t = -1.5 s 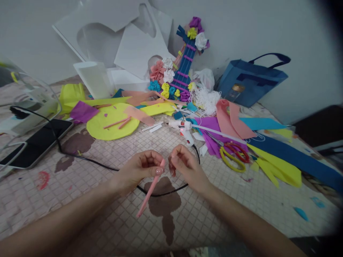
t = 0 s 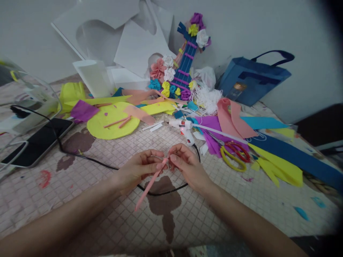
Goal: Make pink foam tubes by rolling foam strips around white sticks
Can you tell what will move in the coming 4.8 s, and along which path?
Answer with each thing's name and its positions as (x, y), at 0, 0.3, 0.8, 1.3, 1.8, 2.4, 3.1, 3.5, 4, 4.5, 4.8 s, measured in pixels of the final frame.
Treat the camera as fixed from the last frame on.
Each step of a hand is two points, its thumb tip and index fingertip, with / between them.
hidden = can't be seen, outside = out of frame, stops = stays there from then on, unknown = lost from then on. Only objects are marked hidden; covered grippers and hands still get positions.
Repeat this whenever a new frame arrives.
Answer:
long pink foam tube: (150, 185) (149, 185) (143, 169) (146, 182) (145, 182) (145, 181) (143, 173) (144, 169) (141, 167) stops
white hot glue gun: (183, 126) (183, 126) (183, 126) (183, 126) (183, 126) (183, 126) (183, 126) (184, 126) (191, 134) (182, 153) (181, 153)
left hand: (164, 166)/(164, 157) (165, 168)/(163, 158) (161, 161)/(156, 155) (166, 171)/(163, 164) (162, 162)/(162, 155) (160, 159)/(160, 154) (156, 152)/(155, 147) (154, 149)/(154, 144) (151, 147)/(152, 141) (149, 144)/(149, 140) (149, 145)/(150, 140)
right hand: (171, 156)/(172, 155) (169, 162)/(170, 156) (179, 148)/(172, 156) (169, 159)/(171, 157) (172, 166)/(163, 154) (174, 153)/(175, 157) (182, 148)/(185, 156) (186, 138)/(192, 130) (184, 145)/(181, 144) (177, 163)/(179, 165) (175, 163)/(178, 165)

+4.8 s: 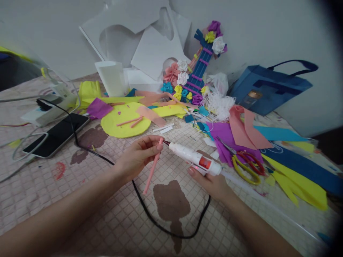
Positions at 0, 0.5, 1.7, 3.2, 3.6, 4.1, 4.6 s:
long pink foam tube: (153, 166) (153, 166) (154, 166) (153, 166) (153, 166) (154, 167) (159, 177)
white hot glue gun: (197, 158) (197, 158) (196, 158) (198, 159) (196, 159) (200, 142) (200, 132)
left hand: (164, 146)/(164, 142) (164, 146)/(164, 142) (163, 145)/(164, 141) (164, 145)/(164, 141) (164, 145)/(164, 141) (164, 147)/(163, 141) (171, 157)/(170, 152)
right hand: (188, 168)/(190, 170) (189, 168)/(192, 171) (189, 167)/(192, 171) (190, 167)/(192, 170) (189, 167)/(191, 170) (194, 151)/(193, 152) (198, 146)/(200, 140)

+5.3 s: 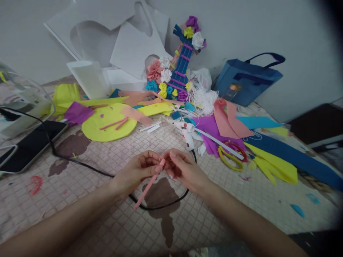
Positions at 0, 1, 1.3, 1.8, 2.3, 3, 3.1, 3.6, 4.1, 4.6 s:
long pink foam tube: (150, 184) (147, 188) (145, 181) (145, 182) (141, 184) (145, 188) (145, 186) (144, 182) (144, 181) (142, 187)
left hand: (163, 169)/(161, 162) (162, 169)/(159, 162) (159, 161)/(155, 157) (160, 165)/(157, 156) (158, 161)/(158, 155) (161, 169)/(159, 156) (160, 167)/(159, 155) (156, 158)/(157, 153) (154, 156)/(155, 151) (156, 159)/(156, 153)
right hand: (171, 152)/(163, 161) (162, 171)/(164, 166) (167, 161)/(166, 154) (173, 157)/(173, 169) (171, 167)/(161, 150) (164, 179)/(153, 162) (170, 169)/(166, 153) (178, 151)/(179, 161) (171, 155)/(172, 160) (169, 165)/(155, 155)

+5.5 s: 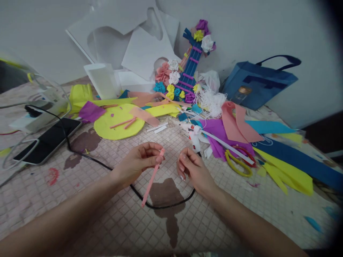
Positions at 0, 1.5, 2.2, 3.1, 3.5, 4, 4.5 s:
long pink foam tube: (153, 178) (118, 118) (111, 121) stops
left hand: (164, 159)/(162, 150) (129, 119)/(128, 115) (176, 165)/(179, 161) (171, 176)/(166, 179) (155, 147)/(155, 147) (146, 138)/(148, 138) (142, 127)/(151, 124)
right hand: (180, 153)/(183, 163) (178, 153)/(181, 165) (183, 151)/(172, 168) (171, 171)/(168, 168) (176, 161)/(181, 172) (171, 166)/(176, 177) (171, 171)/(175, 180)

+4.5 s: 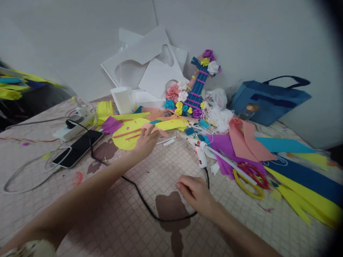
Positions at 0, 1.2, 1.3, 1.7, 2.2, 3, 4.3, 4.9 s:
flat pink foam strip: (154, 130) (163, 171) stops
long white stick: (166, 140) (166, 140) (168, 138) (169, 171) (166, 171) (168, 171) (163, 172) (166, 174)
left hand: (153, 140)/(161, 138) (158, 140)/(162, 140) (157, 143)/(161, 143) (158, 171)/(160, 173) (150, 163)/(152, 165) (156, 169)/(156, 169) (152, 171)/(155, 172) (153, 172)/(154, 175)
right hand: (178, 184)/(182, 194) (181, 178)/(175, 175) (184, 176)/(178, 171) (185, 173)/(181, 168) (182, 173)/(178, 170) (181, 173)/(178, 171) (179, 178)/(175, 174) (179, 177)/(175, 173)

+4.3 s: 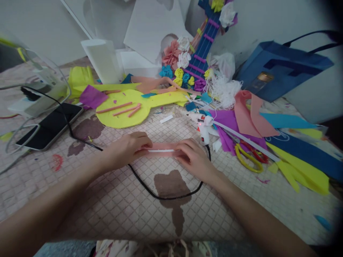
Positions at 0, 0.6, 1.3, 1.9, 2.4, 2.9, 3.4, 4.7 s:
white hot glue gun: (203, 123) (203, 123) (203, 123) (203, 123) (204, 122) (211, 138) (184, 157) (182, 156)
left hand: (148, 150)/(151, 151) (149, 152)/(150, 155) (151, 152)/(151, 156) (149, 142)/(150, 142) (156, 146)/(154, 147) (151, 142)/(151, 143) (149, 149)/(150, 151) (152, 154)/(148, 155)
right hand: (179, 156)/(174, 152) (179, 155)/(174, 152) (177, 155)/(174, 154) (208, 145)/(216, 153) (198, 131)/(201, 133) (205, 150)/(211, 161) (185, 169)/(184, 168) (183, 167)/(182, 164)

